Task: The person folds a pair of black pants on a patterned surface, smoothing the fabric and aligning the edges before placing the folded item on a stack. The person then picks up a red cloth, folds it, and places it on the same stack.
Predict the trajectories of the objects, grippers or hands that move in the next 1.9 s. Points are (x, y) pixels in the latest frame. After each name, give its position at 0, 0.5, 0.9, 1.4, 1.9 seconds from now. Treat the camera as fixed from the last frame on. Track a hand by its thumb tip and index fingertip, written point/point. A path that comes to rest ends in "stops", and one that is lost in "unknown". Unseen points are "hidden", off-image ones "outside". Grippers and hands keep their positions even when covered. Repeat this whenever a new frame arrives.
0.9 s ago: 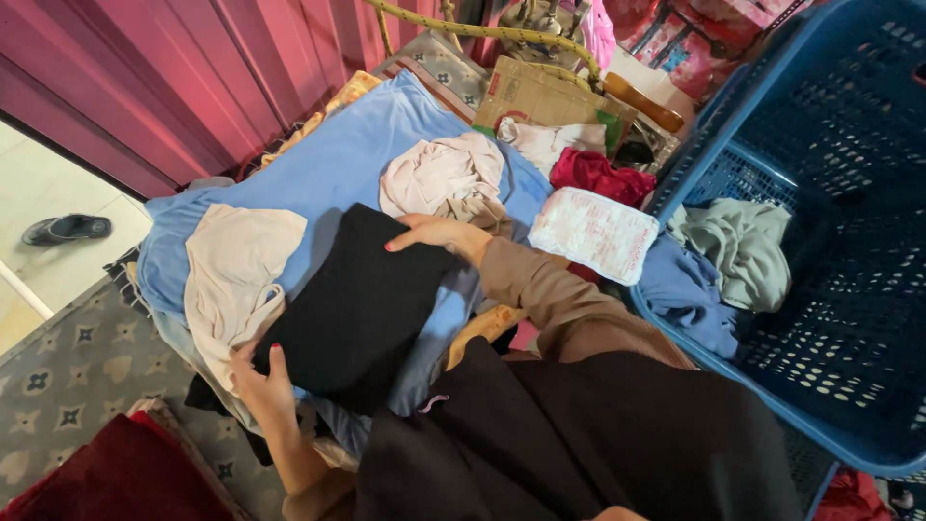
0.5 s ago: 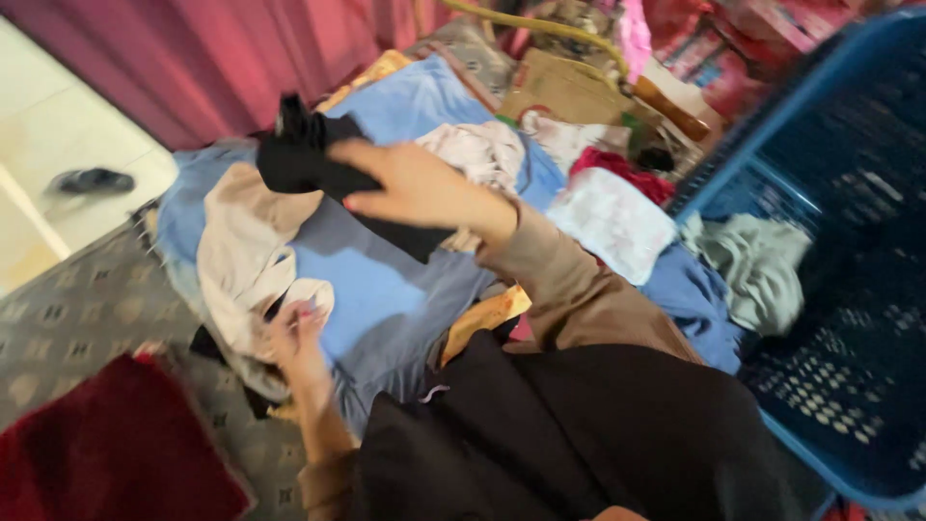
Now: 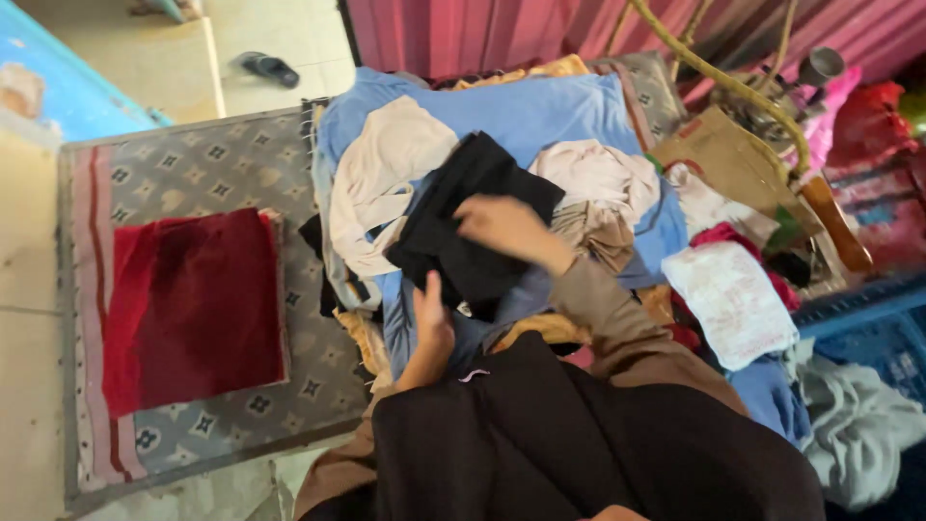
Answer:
black folded pants: (470, 224) (459, 236) (431, 273) (436, 263) (435, 271)
left hand: (427, 273)/(431, 264) (425, 273)/(388, 254) (372, 303)/(324, 277) (363, 252)/(323, 251) (343, 259)/(340, 268)
right hand: (462, 231)/(458, 216) (494, 192)/(493, 191) (486, 198)/(485, 188) (467, 185)/(468, 178) (461, 178)/(466, 178)

